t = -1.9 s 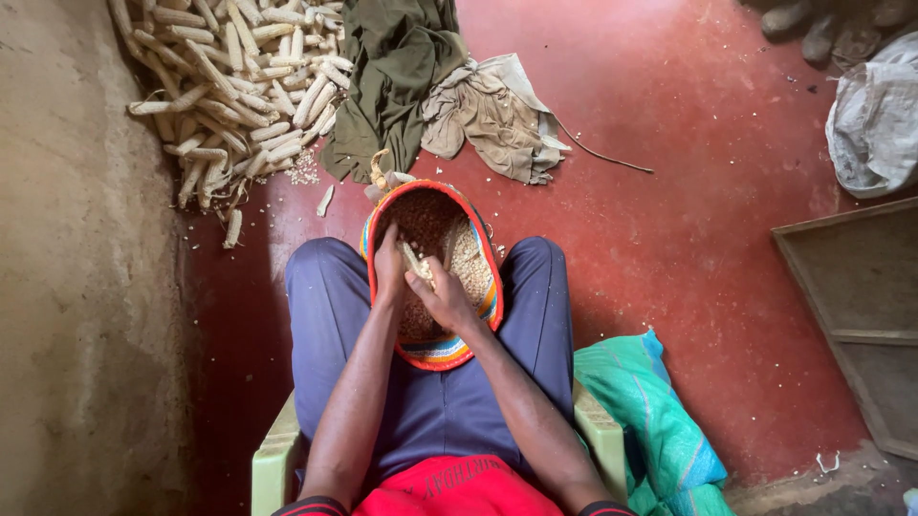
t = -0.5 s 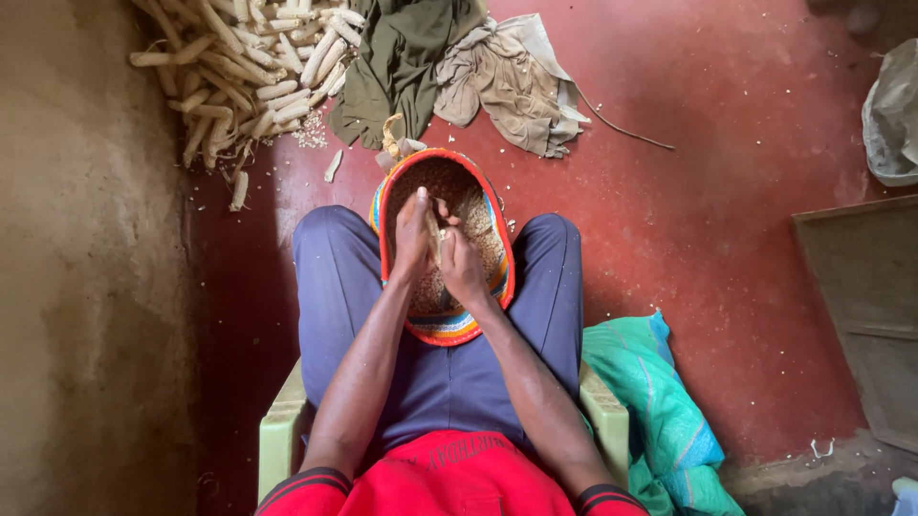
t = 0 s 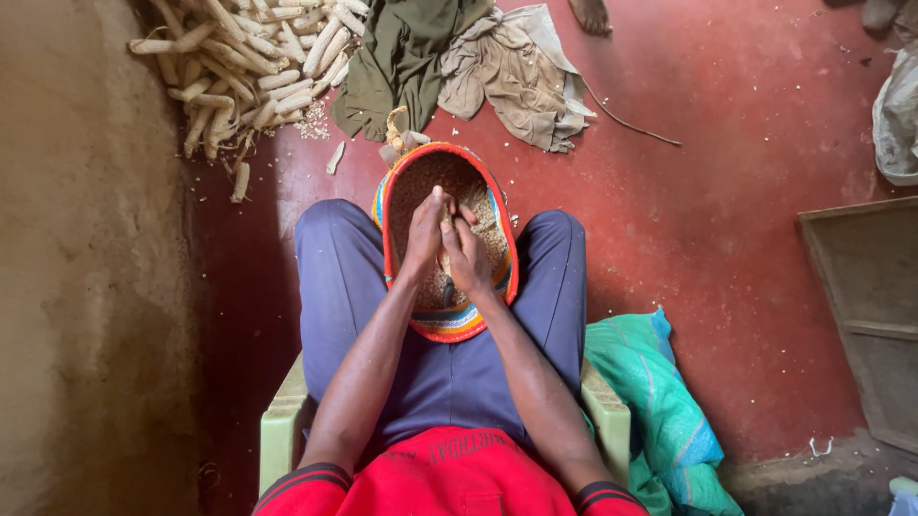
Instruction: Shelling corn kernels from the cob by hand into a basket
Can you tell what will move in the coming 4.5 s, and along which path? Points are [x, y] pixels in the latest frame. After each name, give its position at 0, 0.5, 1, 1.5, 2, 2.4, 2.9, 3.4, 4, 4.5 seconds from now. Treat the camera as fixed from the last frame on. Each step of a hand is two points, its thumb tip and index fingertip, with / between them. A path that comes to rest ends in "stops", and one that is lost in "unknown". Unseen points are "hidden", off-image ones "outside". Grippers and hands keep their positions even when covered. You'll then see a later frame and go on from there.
pale, mostly shelled corn cob: [448, 229] [446, 235] [456, 229] [457, 232] [463, 220] [461, 235] [433, 233] [438, 211] stops
left hand: [447, 189]/[466, 213] [447, 187]/[464, 213] [451, 196]/[474, 205] [443, 193]/[475, 197] [474, 208]/[478, 205] [457, 200]/[469, 209] [420, 185]/[433, 206] [447, 195]/[448, 199] [456, 201]/[458, 194] [450, 195]/[456, 198]
right hand: [447, 223]/[443, 218] [458, 219]/[448, 235] [461, 214]/[451, 222] [471, 213]/[459, 218] [482, 208]/[468, 205] [482, 205]/[475, 205] [469, 210]/[454, 212] stops

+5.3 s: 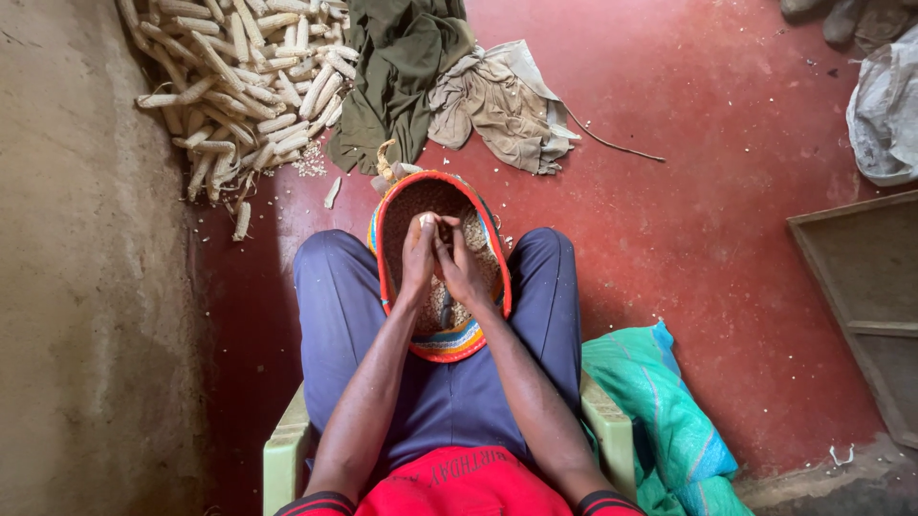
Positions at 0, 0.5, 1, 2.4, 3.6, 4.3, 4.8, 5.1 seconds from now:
pale, mostly shelled corn cob: [432, 235] [439, 237] [440, 238] [431, 258] stops
left hand: [431, 219]/[441, 220] [434, 212]/[460, 228] [448, 218]/[458, 232] [423, 220]/[433, 231] [417, 219]/[426, 228] [410, 213]/[417, 226] [417, 209]/[422, 223] [394, 210]/[415, 227]
right hand: [439, 237]/[441, 230] [434, 241]/[434, 232] [439, 242]/[440, 238] [436, 245]/[428, 257] [440, 249]/[427, 255] [440, 252]/[437, 259] [436, 246]/[439, 249] [438, 246]/[428, 256]

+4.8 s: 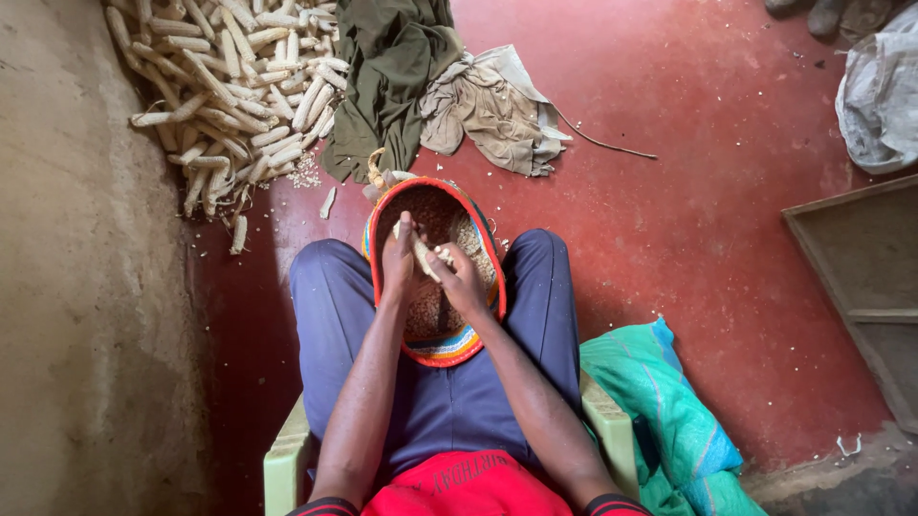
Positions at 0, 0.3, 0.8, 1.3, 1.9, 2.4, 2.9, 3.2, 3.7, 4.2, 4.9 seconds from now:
pale, mostly shelled corn cob: [422, 255] [418, 260] [424, 253] [420, 250] [430, 263] [434, 265] [441, 262] [443, 260] [444, 252] [442, 250] [433, 260]
left hand: [407, 214]/[413, 228] [384, 216]/[406, 232] [396, 213]/[417, 223] [398, 217]/[415, 238] [416, 219]/[436, 240] [416, 223]/[439, 238] [432, 227]/[461, 231] [432, 232]/[456, 218] [450, 237]/[453, 223] [441, 236]/[444, 231] [419, 227]/[424, 219]
right hand: [427, 250]/[430, 253] [430, 250]/[420, 260] [421, 255]/[425, 256] [421, 258]/[427, 257] [434, 251]/[427, 264] [440, 243]/[433, 264] [451, 239]/[443, 263] [447, 232]/[442, 251] [450, 233]/[445, 236] [443, 233]/[440, 220] [428, 265]/[432, 272]

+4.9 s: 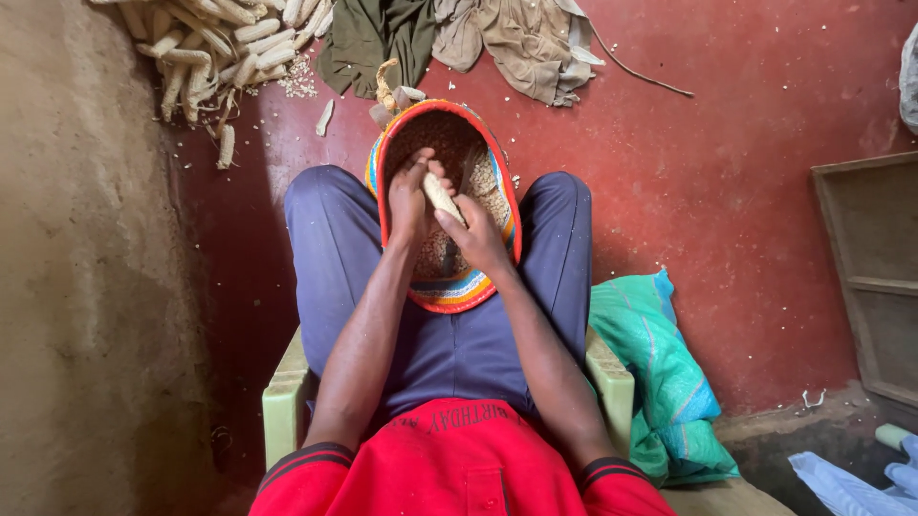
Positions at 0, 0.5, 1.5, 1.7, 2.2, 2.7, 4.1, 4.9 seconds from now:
pale, mostly shelled corn cob: [443, 201] [696, 261] hidden hidden hidden hidden hidden hidden
corn cob full of kernels: hidden hidden [422, 255] [422, 255] [429, 243] [437, 230] [411, 205] [481, 228]
small dark-handled knife: [448, 258] [448, 258] [461, 163] [460, 174] [486, 209] [488, 216] [484, 235] hidden
left hand: [429, 161]/[435, 152] [457, 228]/[444, 207] [448, 166]/[473, 172] [429, 160]/[436, 167] [438, 275]/[436, 255] [424, 239]/[424, 222] [442, 203]/[442, 194] [446, 269]/[463, 223]
right hand: [439, 207]/[441, 214] [693, 282]/[711, 261] [439, 184]/[468, 163] [427, 197]/[448, 176] [466, 208]/[458, 194] [467, 211]/[454, 208] [462, 224]/[456, 241] [463, 226]/[469, 220]

